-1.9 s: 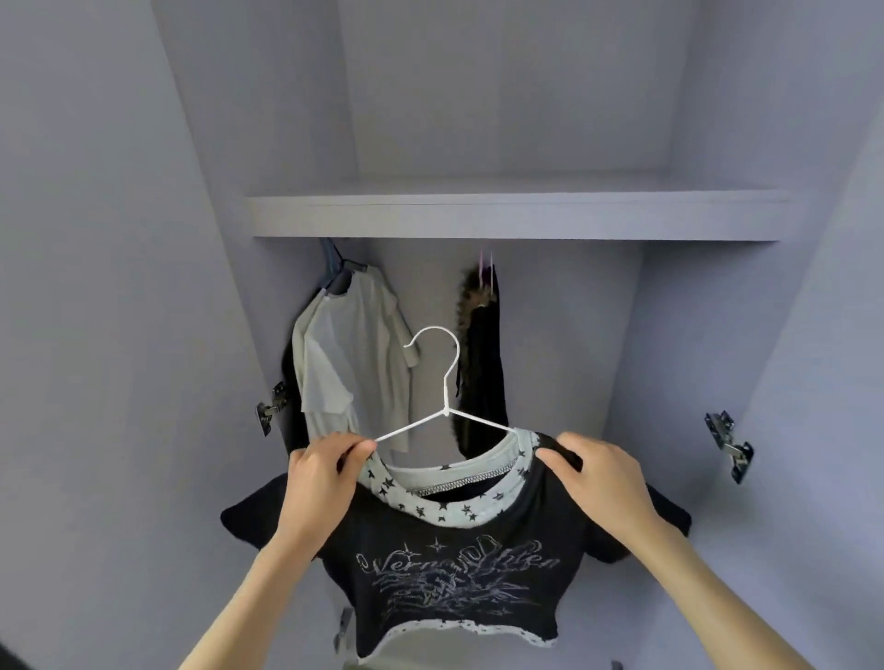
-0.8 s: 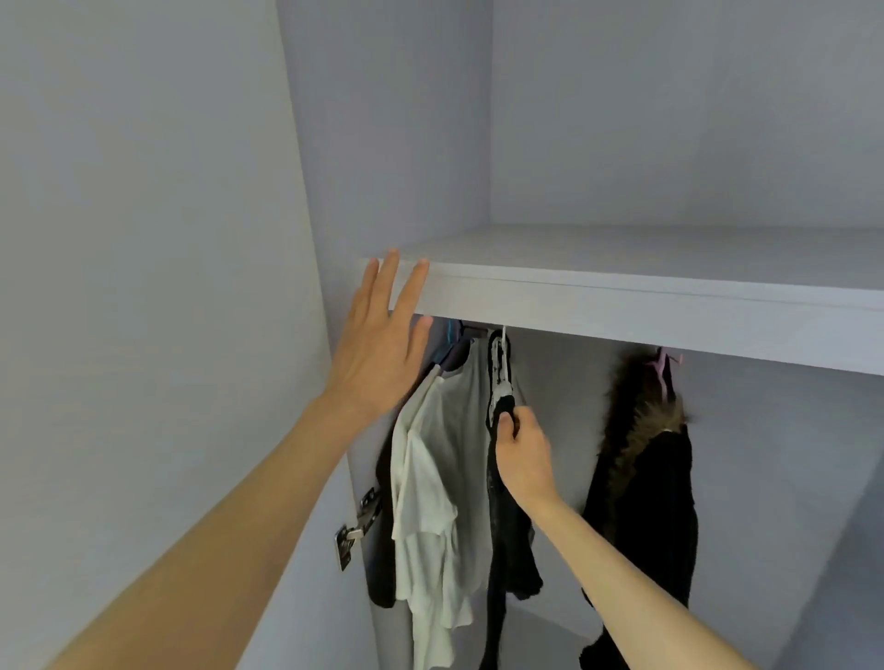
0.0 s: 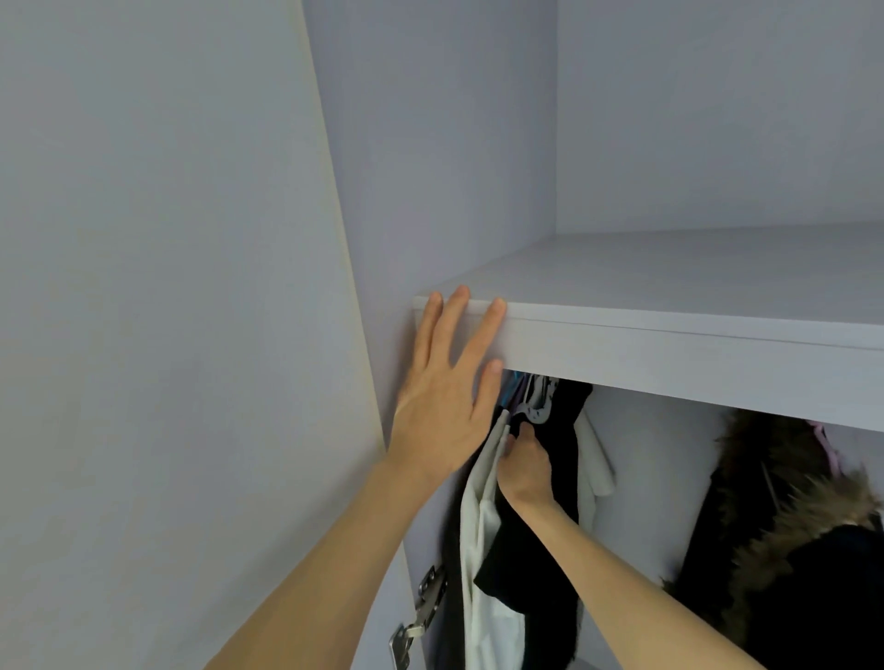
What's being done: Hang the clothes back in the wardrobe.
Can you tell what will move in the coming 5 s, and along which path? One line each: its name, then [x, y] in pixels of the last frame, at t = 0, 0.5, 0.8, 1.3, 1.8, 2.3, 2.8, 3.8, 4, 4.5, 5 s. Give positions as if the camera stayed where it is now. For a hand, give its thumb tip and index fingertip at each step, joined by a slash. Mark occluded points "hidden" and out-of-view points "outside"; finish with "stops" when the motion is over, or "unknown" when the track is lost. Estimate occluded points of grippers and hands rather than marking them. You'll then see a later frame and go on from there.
black T-shirt with star collar on hanger: [532, 553] [542, 526] stops
left hand: [492, 350]/[490, 293] [498, 374]/[489, 300] [476, 587]/[481, 509] outside unknown
right hand: [510, 440]/[513, 434] [477, 484]/[500, 446] [517, 563]/[532, 498] outside unknown

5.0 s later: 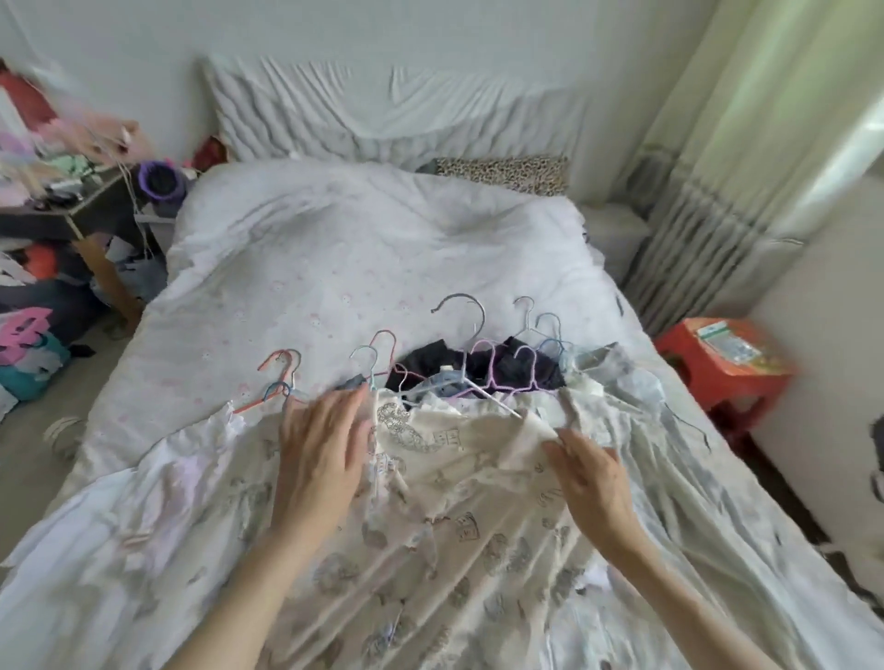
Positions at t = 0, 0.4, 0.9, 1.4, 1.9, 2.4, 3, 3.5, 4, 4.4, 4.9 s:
cream patterned shirt on hanger: [442, 553] outside hidden hidden hidden hidden hidden hidden hidden hidden hidden
left hand: [364, 410]/[361, 386] [815, 431]/[817, 426] unknown
right hand: [546, 444]/[550, 458] outside unknown

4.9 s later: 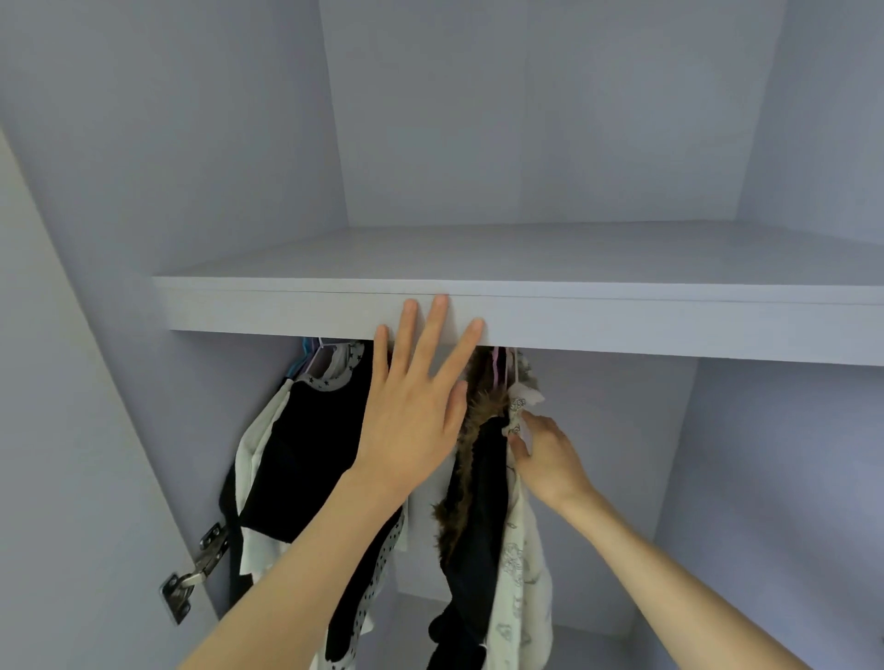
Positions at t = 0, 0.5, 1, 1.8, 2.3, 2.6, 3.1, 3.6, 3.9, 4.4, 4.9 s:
left hand: [457, 375]/[469, 315] [269, 618]/[271, 552] outside unknown
right hand: [513, 428]/[519, 406] [343, 564]/[349, 507] outside unknown

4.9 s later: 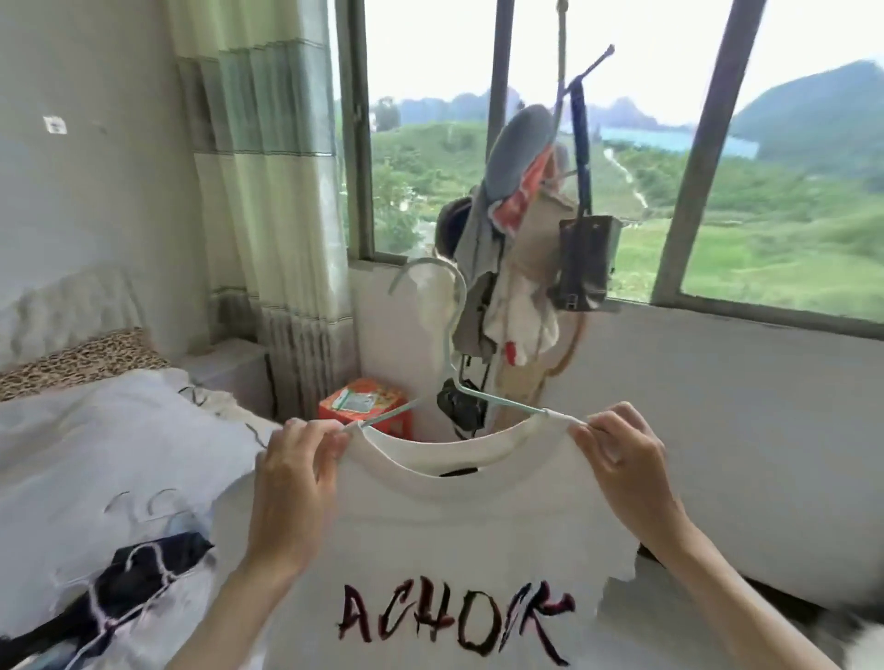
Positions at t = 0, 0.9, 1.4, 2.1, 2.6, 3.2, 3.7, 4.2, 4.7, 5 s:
white ACHOCK T-shirt on hanger: [456, 580] outside hidden hidden hidden outside hidden hidden hidden hidden
left hand: [341, 435]/[343, 434] outside outside unknown

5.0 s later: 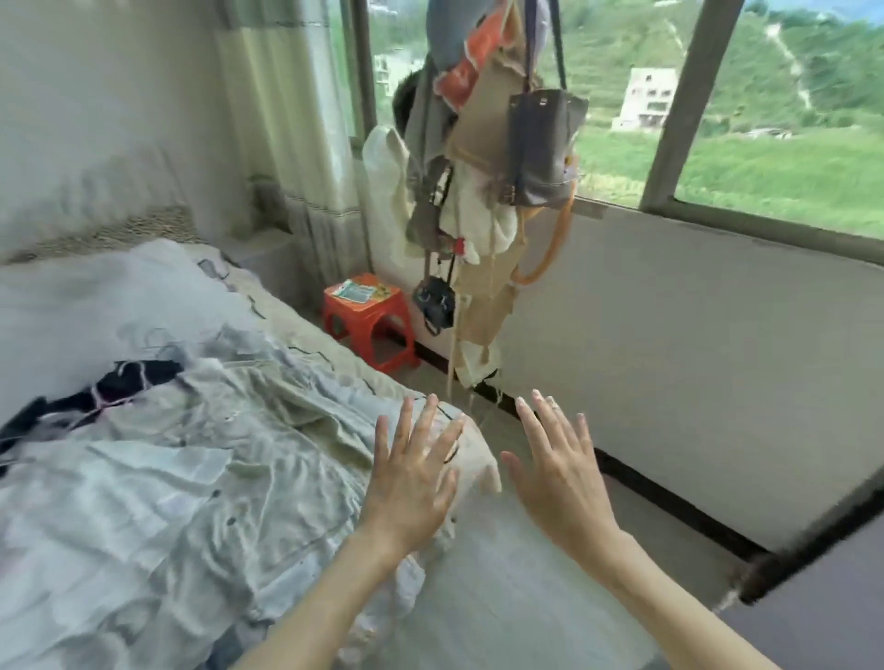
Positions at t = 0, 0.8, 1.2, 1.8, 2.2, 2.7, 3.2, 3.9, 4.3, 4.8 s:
pink blouse on blue hanger: hidden outside outside outside outside outside [131, 332] [544, 484] outside outside
left hand: [450, 470]/[455, 420] outside outside outside outside outside [73, 246]/[80, 242] [557, 292]/[565, 306] outside outside
right hand: [504, 454]/[518, 407] [32, 476]/[35, 443] outside outside outside outside [212, 256]/[227, 252] [712, 392]/[725, 443] unknown

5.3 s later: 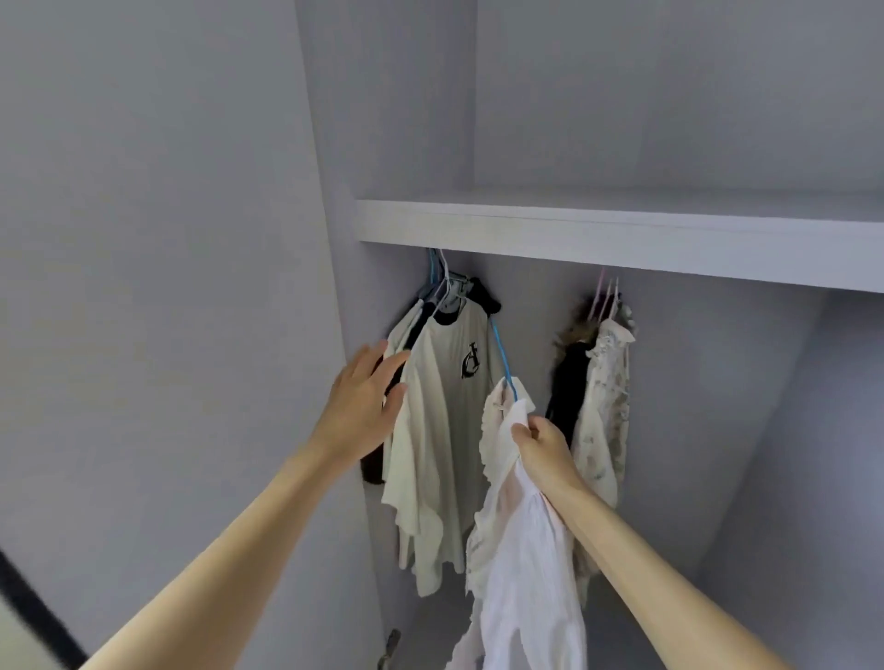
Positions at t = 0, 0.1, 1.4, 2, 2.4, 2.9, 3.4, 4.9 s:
pink blouse on blue hanger: [525, 553] [502, 518] [451, 377] [456, 363] [456, 363] [456, 363] hidden hidden
left hand: [396, 380]/[402, 346] [394, 336]/[402, 300] [420, 236]/[414, 199] [417, 242]/[412, 199] [377, 367]/[368, 327] outside unknown
right hand: [520, 426]/[511, 434] [504, 395]/[493, 401] [446, 308]/[445, 313] [422, 330]/[436, 313] [396, 365]/[397, 332] outside/[117, 629] unknown

